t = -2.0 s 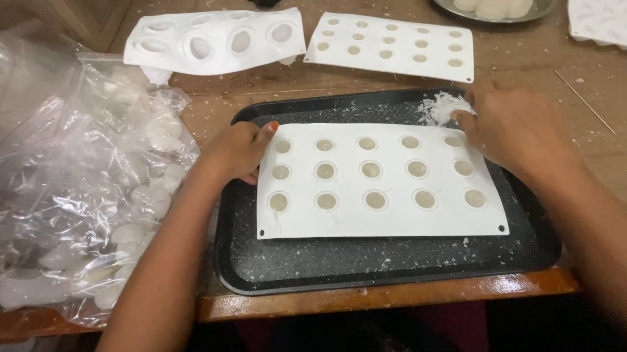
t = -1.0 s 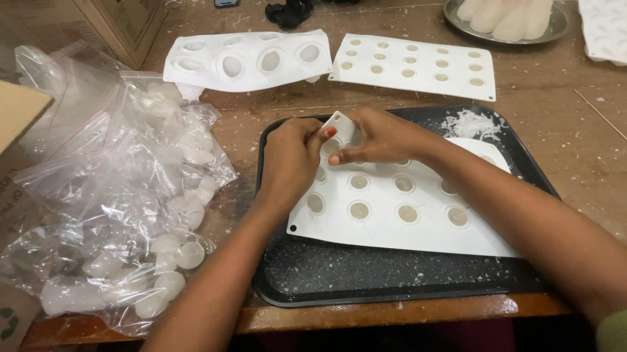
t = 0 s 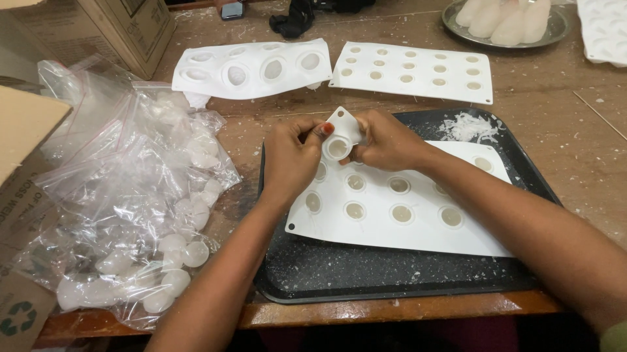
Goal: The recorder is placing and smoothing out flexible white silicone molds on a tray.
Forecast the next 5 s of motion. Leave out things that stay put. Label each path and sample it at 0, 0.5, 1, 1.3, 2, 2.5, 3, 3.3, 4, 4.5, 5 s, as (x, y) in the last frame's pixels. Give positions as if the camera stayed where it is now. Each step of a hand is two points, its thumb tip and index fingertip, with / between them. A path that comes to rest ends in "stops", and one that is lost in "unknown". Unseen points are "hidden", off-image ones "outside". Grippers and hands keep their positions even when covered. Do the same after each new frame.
white silicone mold with fifteen round cavities: (399, 185) (399, 183) (397, 183) (396, 183) (396, 183) (399, 182) (401, 182) (401, 183) (398, 188) (397, 197) (397, 204)
left hand: (327, 128)/(330, 128) (323, 128)/(328, 129) (324, 126)/(330, 127) (322, 124)/(331, 128) (333, 121)/(329, 126) (333, 130)/(324, 149) (327, 143)/(325, 134) (324, 139)/(324, 144) (342, 153)/(340, 156) (339, 153)/(353, 153) (340, 155)/(354, 158)
right hand: (349, 156)/(340, 151) (349, 154)/(344, 148) (347, 153)/(340, 143) (347, 152)/(341, 145) (333, 161)/(333, 139) (332, 158)/(336, 142) (331, 153)/(333, 143) (341, 148)/(341, 144) (361, 162)/(351, 155) (368, 166)/(365, 164) (370, 167)/(361, 164)

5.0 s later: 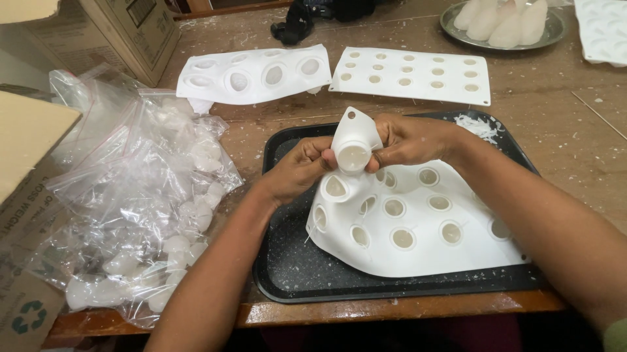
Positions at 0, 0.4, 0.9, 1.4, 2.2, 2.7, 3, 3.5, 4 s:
white silicone mold with fifteen round cavities: (395, 207) (393, 195) (395, 194) (395, 197) (395, 200) stops
left hand: (338, 159)/(353, 162) (325, 141)/(323, 151) (318, 142)/(315, 147) (325, 140)/(324, 144) (322, 141)/(327, 146) (325, 143)/(331, 150) (327, 140)/(335, 149) (323, 142)/(327, 155) (324, 142)/(331, 150)
right hand: (368, 171)/(359, 167) (339, 156)/(343, 149) (332, 158)/(330, 145) (326, 165)/(328, 149) (330, 164)/(326, 150) (329, 152)/(325, 153) (326, 151)/(325, 151) (328, 160)/(324, 157) (327, 159)/(323, 156)

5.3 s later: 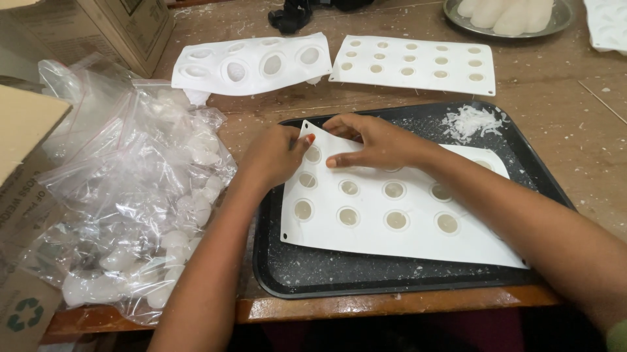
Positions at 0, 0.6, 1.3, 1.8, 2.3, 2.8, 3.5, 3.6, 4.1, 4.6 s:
white silicone mold with fifteen round cavities: (394, 190) (398, 194) (393, 197) (380, 197) (402, 197) (402, 200) (393, 195) (393, 195) (403, 185) (396, 188)
left hand: (312, 137)/(303, 151) (306, 151)/(292, 159) (300, 161)/(279, 192) (300, 154)/(283, 157) (305, 151)/(293, 146) (312, 132)/(316, 158) (293, 145)/(267, 176) (300, 158)/(277, 197) (300, 121)/(286, 131) (303, 153)/(291, 151)
right hand: (330, 166)/(327, 128) (338, 175)/(336, 173) (484, 127)/(488, 120) (460, 142)/(475, 149) (471, 139)/(478, 134) (471, 132)/(467, 145) (488, 126)/(494, 111) (488, 128)/(500, 135) (517, 119)/(526, 135) (498, 134)/(508, 148)

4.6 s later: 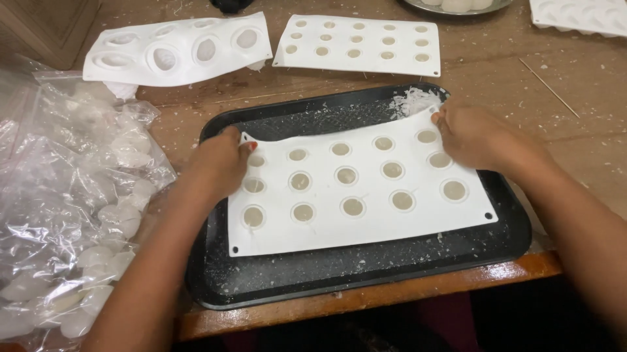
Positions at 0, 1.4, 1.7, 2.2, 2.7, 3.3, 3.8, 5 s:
white silicone mold with fifteen round cavities: (346, 175) (340, 174) (340, 173) (339, 183) (340, 187) (343, 193) stops
left hand: (247, 143)/(235, 142) (306, 264)/(275, 230) (302, 212)/(291, 197) (302, 241)/(298, 232) (297, 231)/(300, 222) (352, 270)/(353, 170) (352, 273)/(354, 178) (354, 274)/(354, 175)
right hand: (438, 117)/(449, 130) (418, 236)/(417, 205) (409, 195)/(406, 185) (424, 219)/(410, 212) (438, 204)/(428, 199) (376, 254)/(354, 221) (375, 261)/(357, 230) (375, 262)/(352, 227)

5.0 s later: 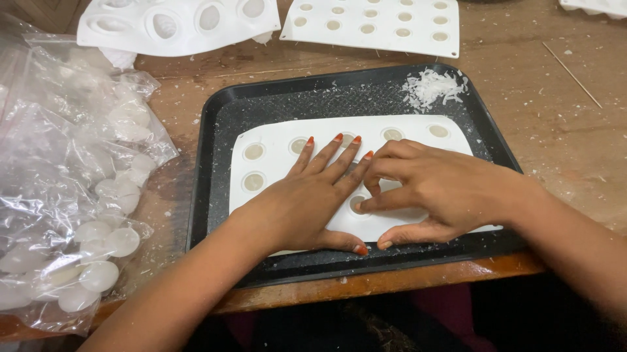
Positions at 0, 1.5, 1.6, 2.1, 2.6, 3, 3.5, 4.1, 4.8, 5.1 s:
white silicone mold with fifteen round cavities: (357, 174) (354, 172) (353, 171) (352, 171) (352, 168) (354, 173) (356, 173) (351, 170) (348, 166) (348, 163)
left hand: (361, 258)/(366, 156) (371, 226)/(339, 139) (371, 227)/(339, 140) (365, 225)/(333, 135) (359, 220)/(322, 130) (355, 215)/(321, 130) (279, 133)/(267, 135) (267, 135)/(264, 130) (249, 156)/(221, 142) (242, 149)/(224, 152)
right hand: (386, 248)/(362, 210) (380, 221)/(349, 171) (382, 223)/(349, 171) (381, 201)/(355, 163) (363, 181)/(348, 140) (369, 176)/(352, 137) (424, 113)/(428, 113) (436, 104)/(429, 100) (437, 149)/(466, 101) (446, 147)/(452, 159)

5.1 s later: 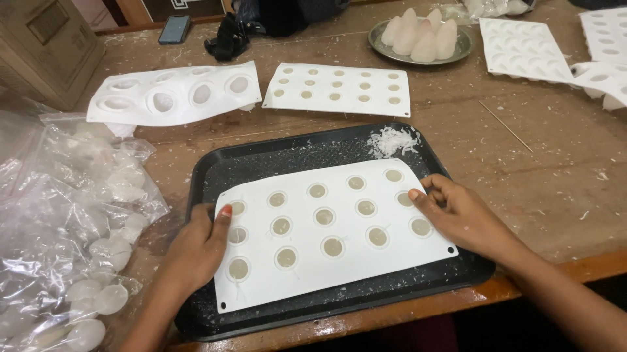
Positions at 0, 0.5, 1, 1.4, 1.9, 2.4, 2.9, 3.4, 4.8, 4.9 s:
white silicone mold with fifteen round cavities: (323, 216) (329, 221) (329, 222) (324, 220) (333, 220) (334, 219) (335, 222) (332, 212) (333, 219) (331, 223)
left hand: (225, 209)/(210, 211) (229, 220)/(215, 221) (228, 218)/(216, 219) (224, 213)/(210, 213) (236, 216)/(220, 218) (235, 217)/(222, 220) (235, 218)/(223, 220) (227, 215)/(215, 214) (283, 284)/(280, 269) (275, 271)/(274, 255)
right hand: (408, 198)/(417, 208) (426, 193)/(428, 202) (426, 186)/(428, 191) (425, 187)/(429, 187) (430, 191)/(435, 187) (433, 191)/(435, 193) (435, 190)/(441, 190) (437, 187)/(441, 195) (419, 257)/(415, 244) (420, 244)/(417, 234)

